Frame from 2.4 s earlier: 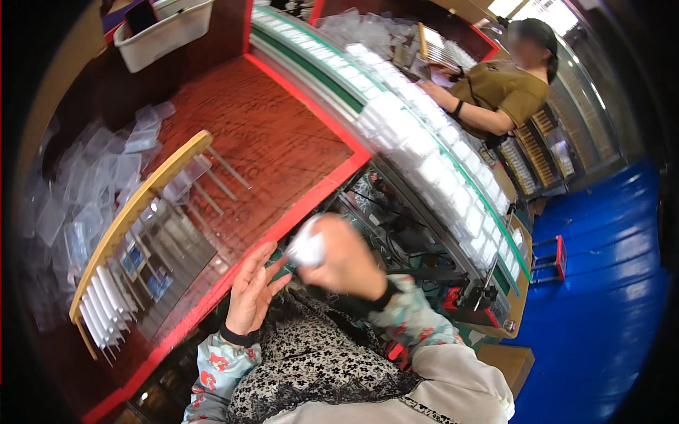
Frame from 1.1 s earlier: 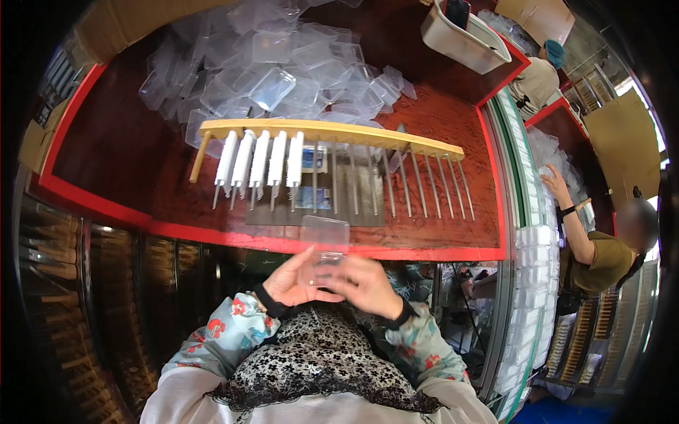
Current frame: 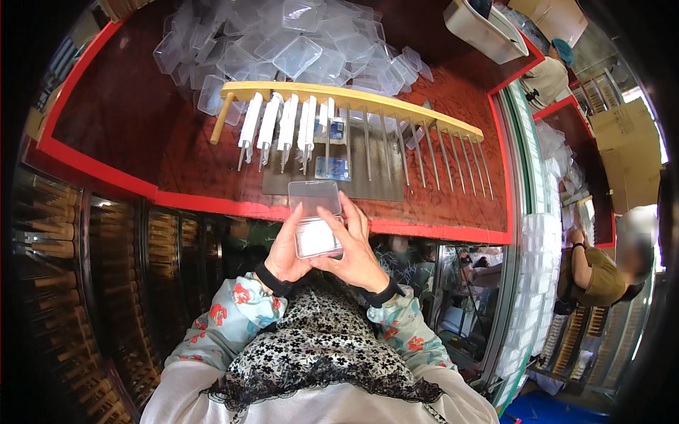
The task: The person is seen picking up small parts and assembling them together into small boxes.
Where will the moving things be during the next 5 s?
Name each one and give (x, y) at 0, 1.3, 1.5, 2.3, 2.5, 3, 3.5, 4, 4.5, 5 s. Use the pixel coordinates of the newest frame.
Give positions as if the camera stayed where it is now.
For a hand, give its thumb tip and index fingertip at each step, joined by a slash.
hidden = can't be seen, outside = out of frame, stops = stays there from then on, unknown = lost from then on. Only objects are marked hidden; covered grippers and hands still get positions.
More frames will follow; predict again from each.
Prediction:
clear plastic box: (316, 219) (370, 252) (393, 243) (385, 241) (385, 248) (419, 260) hidden hidden hidden hidden
clear plastic box: hidden (422, 138) (422, 138) (422, 138) (422, 138) (422, 138) (422, 138) (422, 138) (430, 181) (258, 252)
bunch of white floss picks: (316, 236) (375, 254) (400, 245) (395, 243) (396, 250) (436, 263) hidden hidden hidden hidden
left hand: (293, 201)/(328, 205) (340, 207)/(388, 231) (377, 227)/(390, 222) (389, 242)/(384, 228) (386, 254)/(380, 240) (425, 246)/(429, 239) (454, 278)/(456, 273) (373, 251)/(376, 248) (349, 260)/(354, 222) (255, 258)/(292, 228)
right hand: (316, 257)/(323, 208) (378, 262)/(388, 241) (394, 262)/(401, 251) (394, 254)/(408, 234) (392, 259)/(404, 235) (409, 271)/(439, 252) (524, 307)/(545, 293) (413, 201)/(427, 171) (404, 218)/(406, 214) (306, 172)/(320, 135)

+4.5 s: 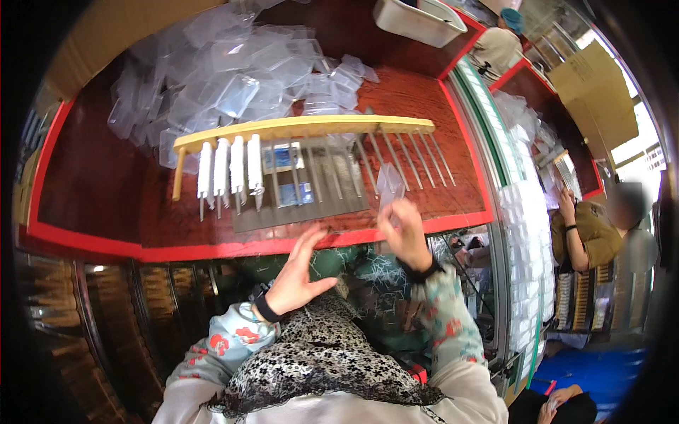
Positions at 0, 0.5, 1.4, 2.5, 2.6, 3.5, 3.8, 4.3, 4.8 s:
clear plastic box: (389, 187) (239, 289) (257, 255) (321, 260) (325, 259) (370, 262) (372, 260) (371, 270) (445, 269)
bunch of white floss picks: (255, 162) (264, 168) (268, 265) (319, 270) (322, 269) (361, 264) (362, 262) (362, 274) (422, 269)
left hand: (332, 278)/(327, 241) (242, 294)/(272, 259) (237, 235)/(282, 237) (300, 232)/(336, 240) (301, 231)/(339, 239) (359, 271)/(351, 254) (363, 254)/(354, 245) (365, 274)/(356, 262) (410, 258)/(417, 247)
right hand: (377, 226)/(379, 221) (270, 206)/(276, 167) (280, 268)/(276, 226) (321, 285)/(318, 254) (324, 285)/(320, 252) (370, 271)/(372, 257) (370, 267)/(378, 247) (377, 272)/(378, 257) (407, 286)/(435, 262)

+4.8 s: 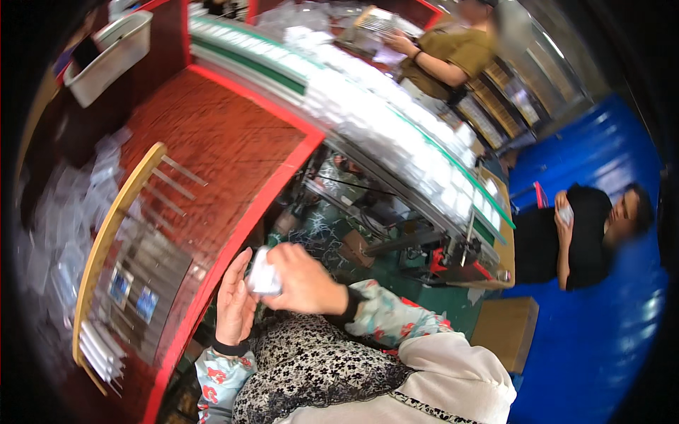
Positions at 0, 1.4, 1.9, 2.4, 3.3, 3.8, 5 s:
clear plastic box: hidden hidden (183, 320) (210, 412) (165, 368) (167, 371) (209, 339)
bunch of white floss picks: (104, 343) (104, 343) (104, 343) (105, 343) (167, 384) (176, 381) (203, 345)
left hand: (238, 282)/(246, 256) (221, 340)/(222, 330) (195, 354)/(193, 335) (220, 423)/(213, 408) (154, 378)/(158, 354) (154, 377)/(162, 354) (169, 335)/(201, 304)
right hand: (276, 292)/(275, 251) (146, 229)/(138, 221) (196, 315)/(195, 302) (124, 351)/(104, 319) (180, 386)/(152, 361) (136, 341)/(114, 310) (216, 339)/(200, 325)

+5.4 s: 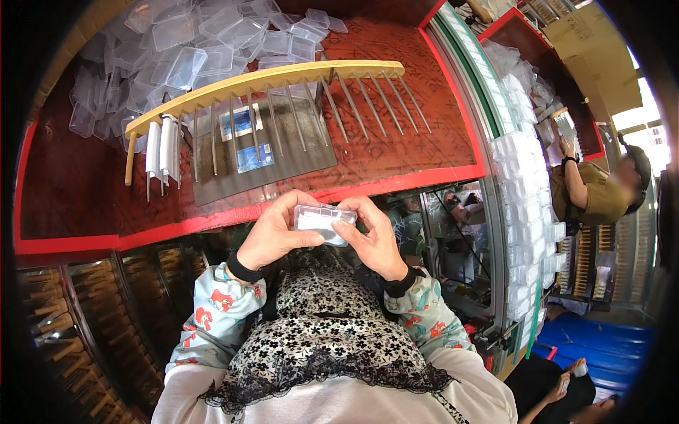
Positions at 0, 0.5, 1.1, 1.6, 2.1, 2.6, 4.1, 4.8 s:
clear plastic box: (324, 224) (313, 218) (324, 219) (509, 225) (531, 279) hidden hidden hidden
clear plastic box: hidden hidden hidden hidden hidden hidden (189, 264) (208, 221)
bunch of white floss picks: (321, 225) (314, 220) (322, 220) (507, 225) (532, 279) hidden hidden hidden
bunch of white floss picks: (168, 146) (168, 146) (168, 146) (168, 146) (168, 146) (168, 146) (178, 154) (205, 242)
left hand: (324, 230)/(314, 210) (318, 214)/(311, 198) (306, 217)/(318, 204) (377, 215)/(383, 200) (379, 224)/(383, 219) (315, 222)/(318, 215) (185, 273)/(199, 239) (182, 220)/(214, 204)
right hand: (335, 224)/(337, 211) (326, 229)/(334, 202) (331, 232)/(334, 208) (494, 239)/(517, 225) (519, 284)/(541, 267) (523, 274)/(550, 261) (193, 179)/(198, 136) (223, 257)/(215, 217)

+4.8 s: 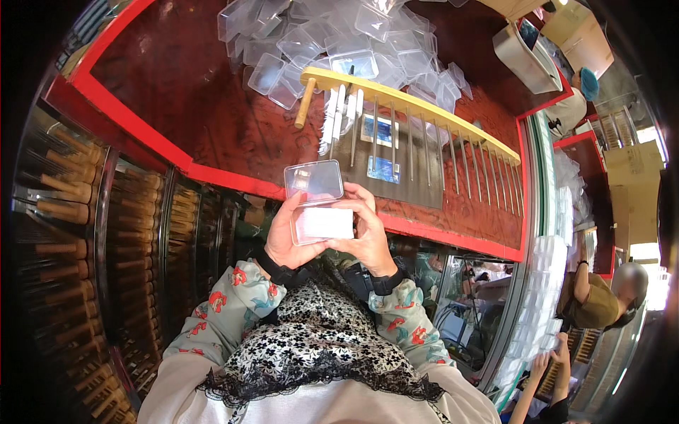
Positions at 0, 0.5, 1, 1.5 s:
clear plastic box: (317, 202) (292, 200) (335, 211) (389, 229)
bunch of white floss picks: (328, 223) (294, 214) (335, 229) (399, 245)
left hand: (291, 187)/(329, 190) (267, 185)/(309, 192) (306, 195)/(341, 202) (361, 202)/(395, 217)
right hand: (325, 244)/(335, 204) (344, 128)/(366, 103) (333, 244)/(332, 210) (390, 255)/(406, 216)

